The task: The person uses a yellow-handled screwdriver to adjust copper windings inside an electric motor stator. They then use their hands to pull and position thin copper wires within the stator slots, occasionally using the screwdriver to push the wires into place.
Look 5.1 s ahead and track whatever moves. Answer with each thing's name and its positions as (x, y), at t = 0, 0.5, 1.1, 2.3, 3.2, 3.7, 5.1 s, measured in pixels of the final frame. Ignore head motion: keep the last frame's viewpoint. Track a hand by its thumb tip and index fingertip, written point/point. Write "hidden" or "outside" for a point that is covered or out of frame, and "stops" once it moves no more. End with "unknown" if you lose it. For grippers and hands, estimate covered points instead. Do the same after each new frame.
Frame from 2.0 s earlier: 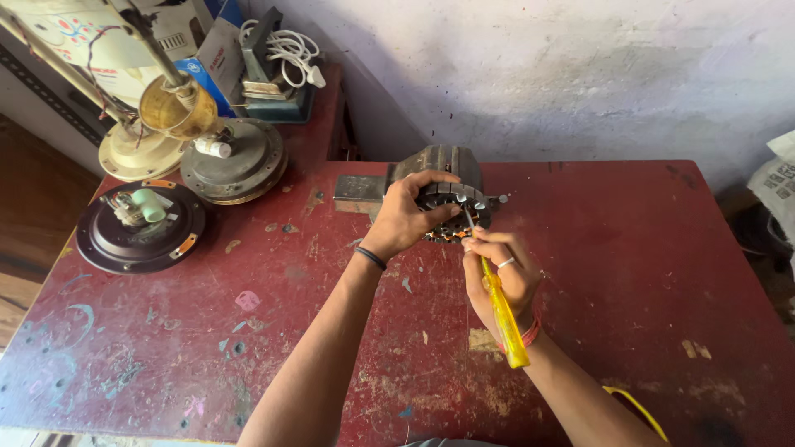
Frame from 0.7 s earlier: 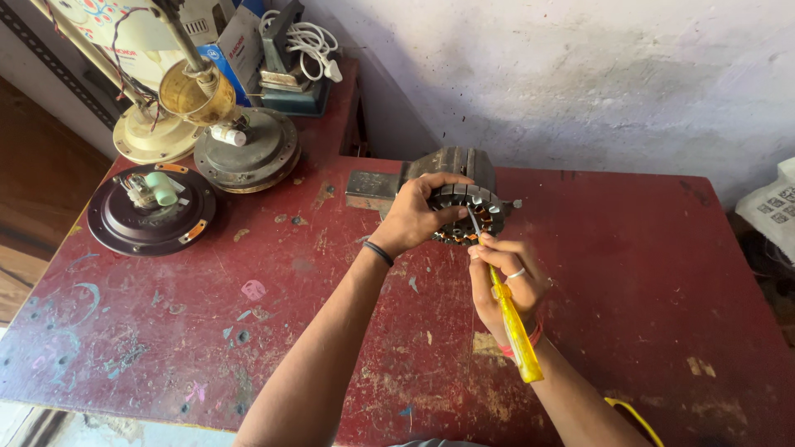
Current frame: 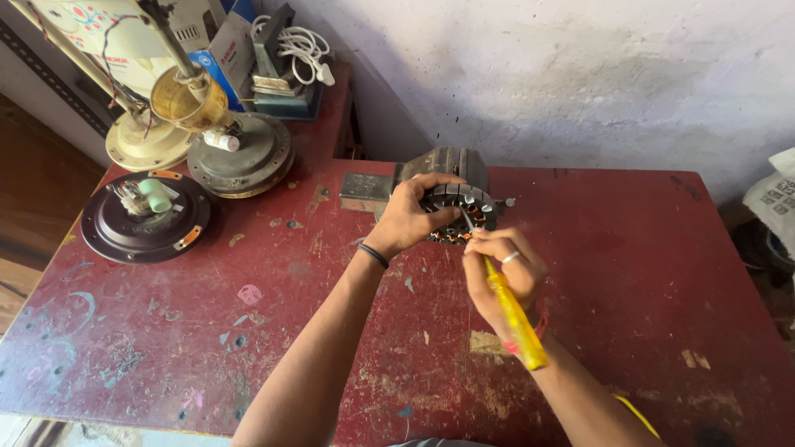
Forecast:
yellow-handled screwdriver: (501, 289) (503, 291) (523, 300) (569, 245) (511, 291) (527, 290) (515, 283)
left hand: (457, 215)/(462, 185) (459, 213)/(458, 185) (457, 213)/(458, 185) (473, 218)/(480, 178) (473, 216)/(481, 177) (473, 213)/(476, 183) (474, 214)/(483, 182)
right hand: (470, 237)/(473, 243) (478, 247)/(480, 250) (491, 256)/(495, 259) (511, 220)/(511, 220) (488, 244)/(493, 249) (498, 248)/(501, 249) (492, 241)/(494, 245)

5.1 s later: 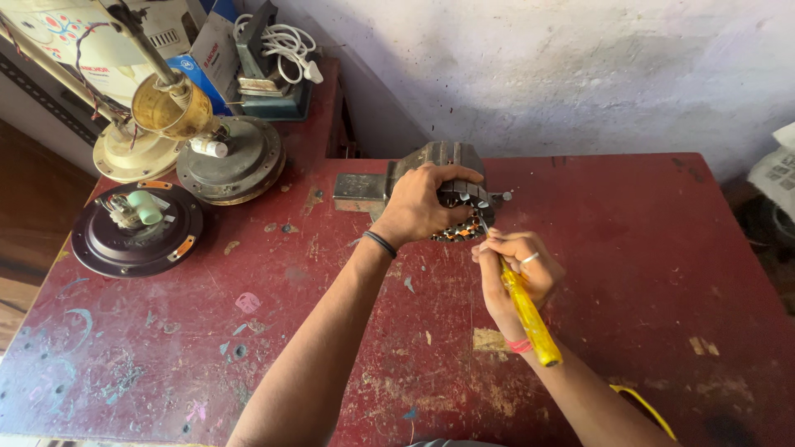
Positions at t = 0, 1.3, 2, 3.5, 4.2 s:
yellow-handled screwdriver: (513, 284) (524, 286) (521, 290) (494, 279) (487, 283)
left hand: (469, 214)/(477, 181) (463, 218)/(473, 182) (457, 221)/(465, 174) (469, 209)/(465, 227) (449, 262)/(457, 259)
right hand: (488, 242)/(490, 246) (489, 242)/(494, 245) (485, 246)/(490, 249) (471, 233)/(476, 236) (476, 238)/(476, 239)

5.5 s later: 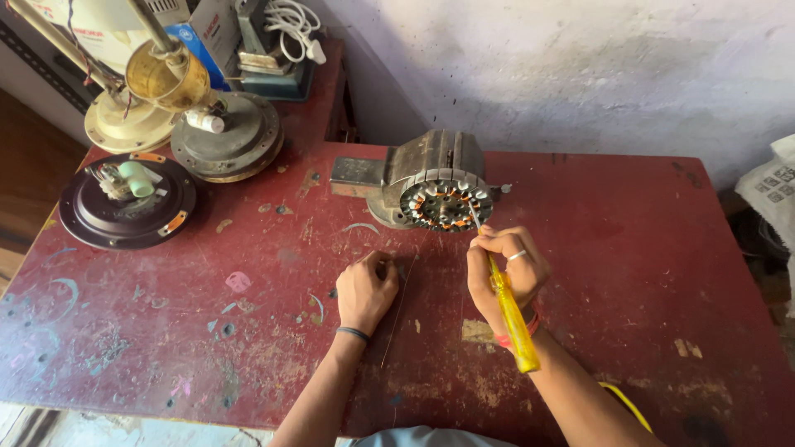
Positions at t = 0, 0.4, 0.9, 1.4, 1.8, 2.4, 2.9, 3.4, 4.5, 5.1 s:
yellow-handled screwdriver: (501, 286) (515, 283) (505, 284) (515, 281) (503, 285) (499, 274) (511, 278) (498, 293) (513, 297) (530, 286)
right hand: (482, 237)/(484, 241) (488, 237)/(493, 239) (484, 236)/(487, 241) (490, 237)/(494, 238) (484, 238)/(489, 245) (482, 227)/(484, 230) (480, 236)/(488, 239) (479, 246)/(484, 251) (493, 252)/(496, 253) (499, 242)/(505, 239)

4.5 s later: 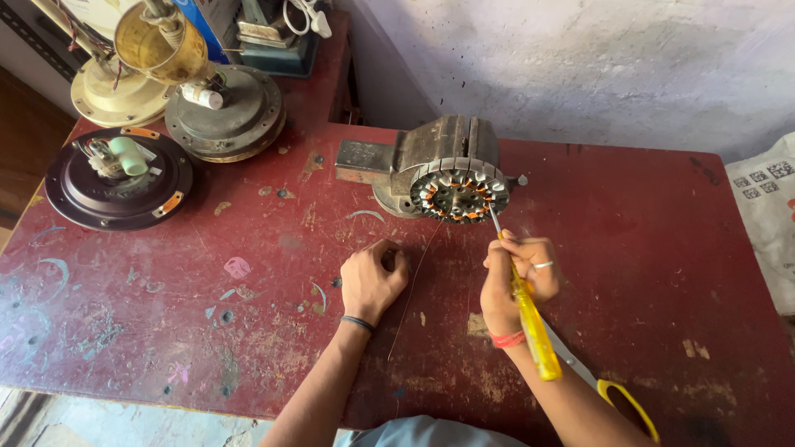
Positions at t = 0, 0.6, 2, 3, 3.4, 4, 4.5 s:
yellow-handled screwdriver: (520, 292) (539, 281) (507, 273) (513, 283) (516, 287) (532, 282) (509, 286)
right hand: (500, 245)/(505, 247) (508, 235)/(514, 233) (490, 223)/(492, 231) (490, 238)/(497, 237) (493, 243)/(499, 243) (503, 242)/(506, 240) (490, 242)/(497, 243)

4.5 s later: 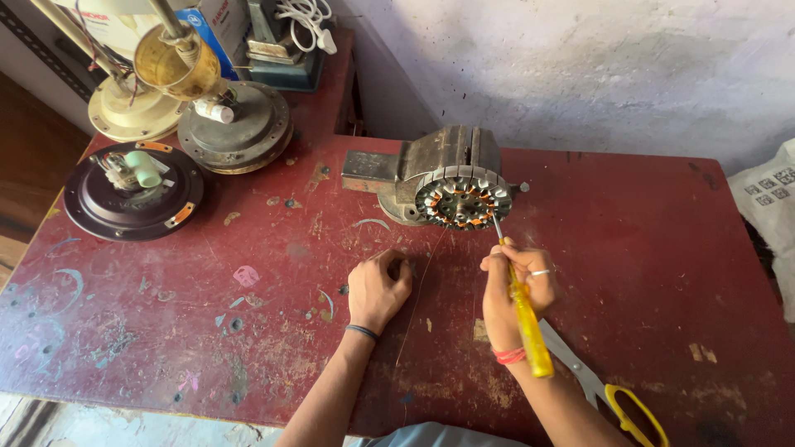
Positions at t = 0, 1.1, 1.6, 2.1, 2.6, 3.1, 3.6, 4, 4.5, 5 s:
yellow-handled screwdriver: (518, 294) (521, 292) (522, 303) (521, 303) (528, 301) (531, 297) (526, 298) (532, 295) (546, 296) (555, 287)
right hand: (498, 250)/(505, 252) (496, 245)/(504, 249) (498, 264)/(507, 262) (497, 259)/(507, 258) (502, 255)/(511, 255) (504, 252)/(511, 252) (502, 257)/(508, 255) (506, 252)/(510, 250) (510, 253)/(514, 253) (523, 248)/(532, 246)

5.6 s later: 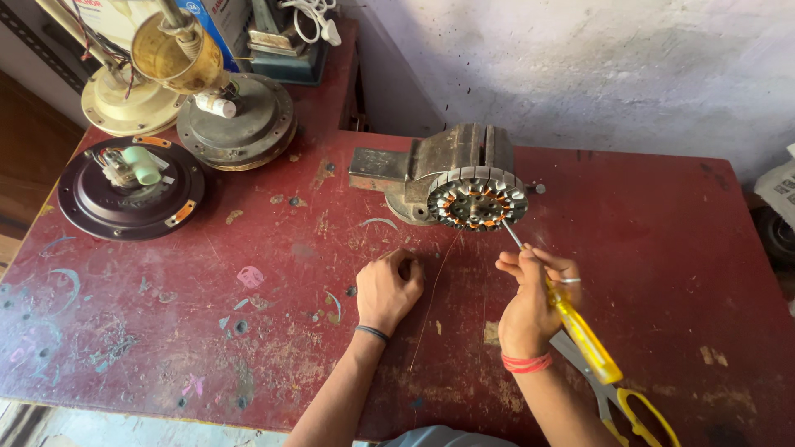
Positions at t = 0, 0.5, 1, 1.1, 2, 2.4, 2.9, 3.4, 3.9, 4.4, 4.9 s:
yellow-handled screwdriver: (559, 299) (565, 301) (537, 293) (544, 294) (537, 288) (562, 291) (578, 284) (566, 293) (525, 297) (528, 280) (537, 284)
right hand: (529, 253)/(536, 252) (539, 252)/(544, 251) (516, 247)/(522, 247) (521, 246)/(527, 244) (517, 244)/(523, 244) (531, 245)/(533, 241) (540, 238)/(543, 235) (536, 246)/(541, 245) (511, 251)/(515, 253) (515, 232)/(521, 232) (514, 236)/(522, 238)

